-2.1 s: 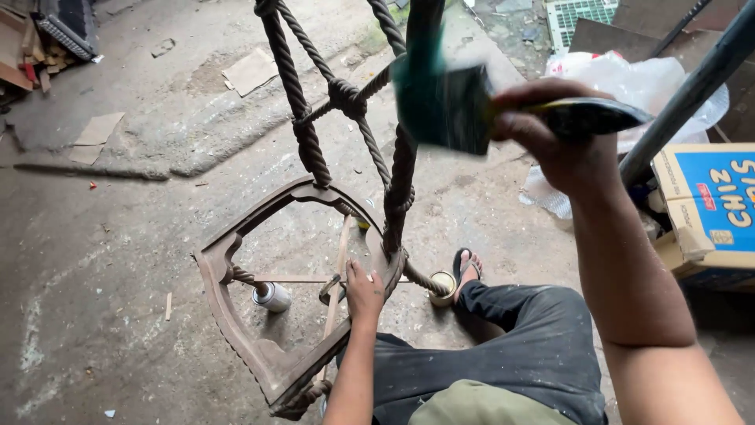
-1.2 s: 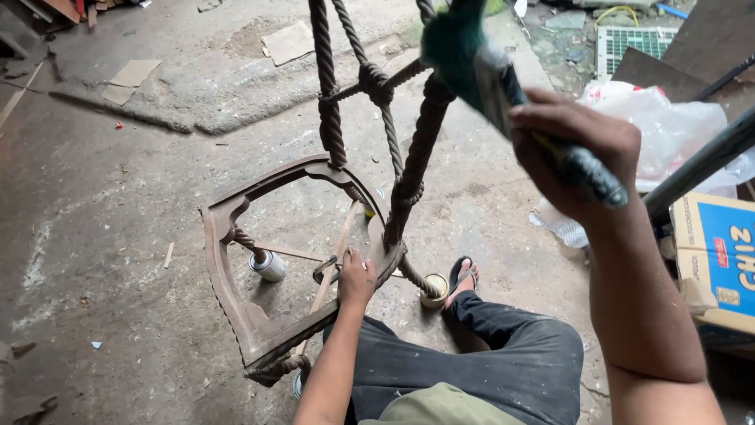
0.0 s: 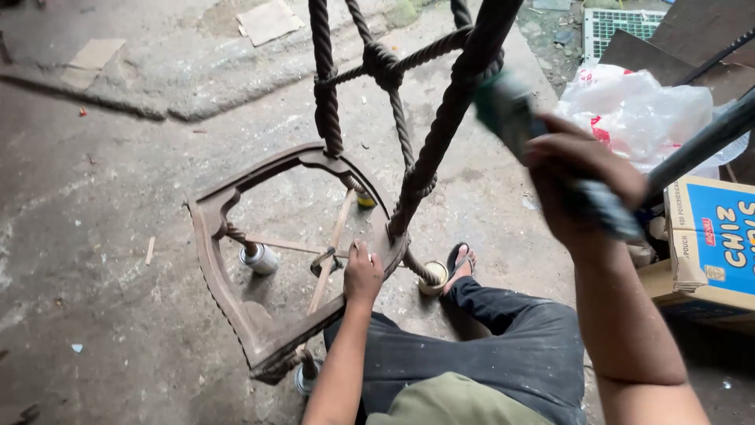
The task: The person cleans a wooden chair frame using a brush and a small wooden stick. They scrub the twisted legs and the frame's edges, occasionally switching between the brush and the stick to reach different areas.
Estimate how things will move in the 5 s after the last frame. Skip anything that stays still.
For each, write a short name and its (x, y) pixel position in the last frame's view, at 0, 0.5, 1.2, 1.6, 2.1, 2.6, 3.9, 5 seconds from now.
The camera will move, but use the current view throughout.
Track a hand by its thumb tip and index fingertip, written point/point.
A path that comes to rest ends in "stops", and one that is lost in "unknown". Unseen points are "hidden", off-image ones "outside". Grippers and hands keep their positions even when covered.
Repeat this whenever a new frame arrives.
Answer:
paintbrush with green bristles: (543, 148) (567, 143) (483, 211) (444, 228) (645, 146) (602, 144) (534, 160) (489, 239)
small flat wooden stick: hidden hidden hidden hidden (404, 127) (367, 123) hidden hidden
left hand: (374, 252)/(365, 239) (374, 252)/(364, 237) (375, 256)/(368, 243) (373, 257)/(367, 244) (439, 147)/(429, 133) (394, 134)/(399, 138) (351, 250)/(335, 233) (497, 261)/(474, 228)
right hand: (528, 163)/(532, 149) (568, 138)/(579, 129) (485, 216)/(485, 205) (455, 238)/(454, 234) (644, 176)/(659, 171) (602, 163)/(606, 162) (535, 160)/(542, 154) (488, 232)/(466, 224)

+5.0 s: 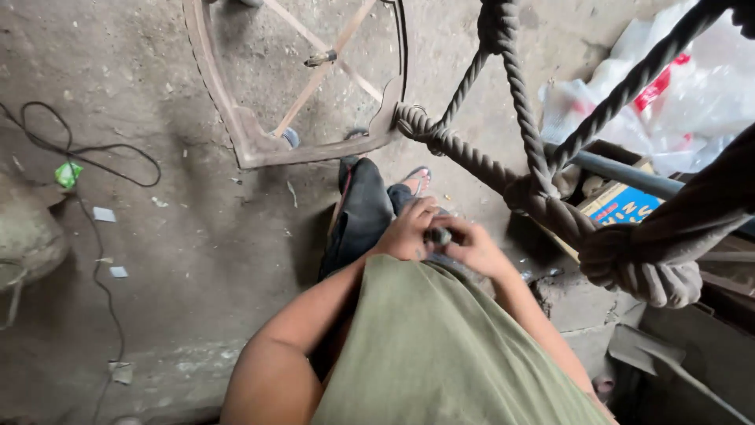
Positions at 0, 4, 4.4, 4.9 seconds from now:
paintbrush with green bristles: (439, 236) (411, 118) (405, 215) (421, 172)
left hand: (435, 241)/(440, 210) (449, 134)/(473, 130) (444, 221)/(442, 216) (429, 191)/(429, 187)

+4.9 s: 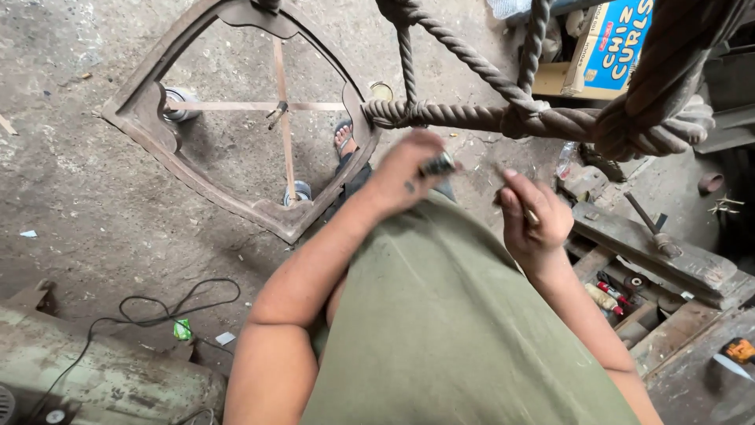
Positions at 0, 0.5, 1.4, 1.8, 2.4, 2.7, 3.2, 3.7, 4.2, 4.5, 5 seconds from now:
paintbrush with green bristles: (432, 166) (435, 155) (434, 157) (433, 158) (431, 156) (433, 158) (459, 199) (489, 208) (588, 220) (585, 225) (581, 229)
small flat wooden stick: (519, 201) (502, 149) (505, 136) (507, 143) (487, 144) (487, 163) (486, 196) (472, 175) (507, 145) (520, 130) (509, 133)
left hand: (448, 176)/(446, 173) (435, 159)/(453, 112) (434, 158)/(454, 116) (430, 160)/(453, 115) (429, 162)/(453, 114) (436, 162)/(457, 123) (461, 189)/(486, 168) (467, 207)/(476, 151) (525, 147)/(524, 131) (534, 131)/(532, 119) (531, 133)/(529, 126)
right hand: (505, 189)/(500, 173) (503, 163)/(501, 145) (498, 157)/(497, 136) (503, 165)/(502, 144) (490, 167)/(486, 147) (502, 169)/(499, 152) (472, 201)/(480, 176) (490, 220)/(504, 204) (639, 255)/(662, 246) (629, 256)/(640, 245) (625, 256)/(633, 243)

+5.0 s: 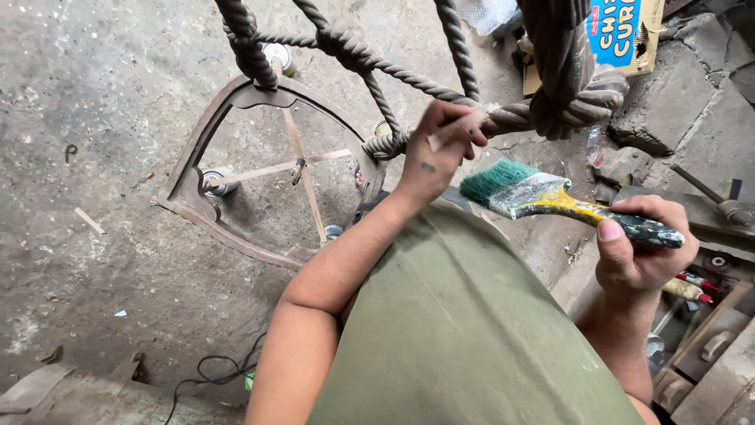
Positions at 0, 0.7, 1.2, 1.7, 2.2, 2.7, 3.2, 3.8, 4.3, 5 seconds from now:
paintbrush with green bristles: (562, 204) (493, 203) (498, 201) (502, 207) (496, 165) (479, 161) (460, 164) (455, 155) (482, 172) (533, 84)
small flat wooden stick: (454, 131) (363, 105) (382, 121) (395, 132) (404, 139) (402, 141) (394, 139) (388, 136) (403, 161) (406, 101)
left hand: (473, 126)/(471, 120) (374, 91)/(369, 82) (376, 133)/(382, 130) (399, 123)/(398, 129) (412, 143)/(406, 148) (405, 146)/(402, 148) (397, 138)/(396, 139) (389, 142)/(393, 143) (400, 154)/(401, 166) (407, 103)/(403, 109)
right hand: (609, 222)/(620, 207) (494, 263)/(509, 262) (504, 195)/(521, 192) (506, 199)/(510, 194) (486, 156)/(490, 144) (465, 159)/(465, 152) (450, 168)/(447, 159) (449, 155)/(447, 151) (483, 174)/(481, 172) (604, 30)/(601, 29)

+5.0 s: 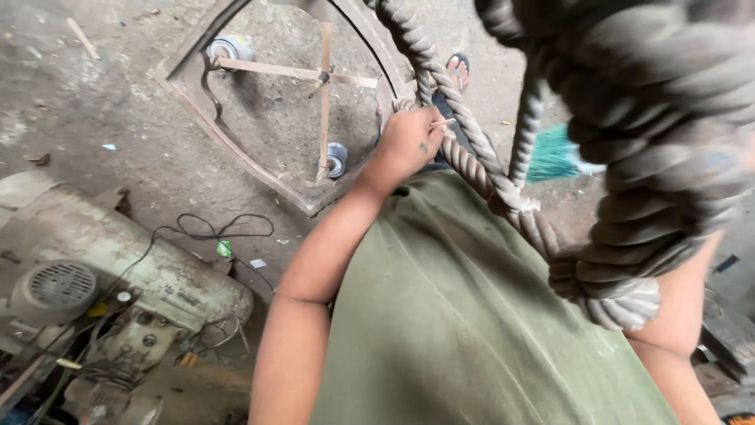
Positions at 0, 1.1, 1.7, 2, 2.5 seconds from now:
paintbrush with green bristles: (586, 156) (487, 95) (471, 90) (508, 76) (506, 74)
small flat wooden stick: (441, 123) (378, 150) (373, 146) (407, 147) hidden
left hand: (441, 127)/(434, 129) (367, 149)/(367, 123) (372, 147)/(377, 145) (405, 148)/(403, 158) (418, 155)/(400, 159)
right hand: (696, 147)/(694, 141) (480, 72)/(487, 75) (471, 79)/(475, 77) (484, 70)/(495, 73) (484, 69)/(497, 73)

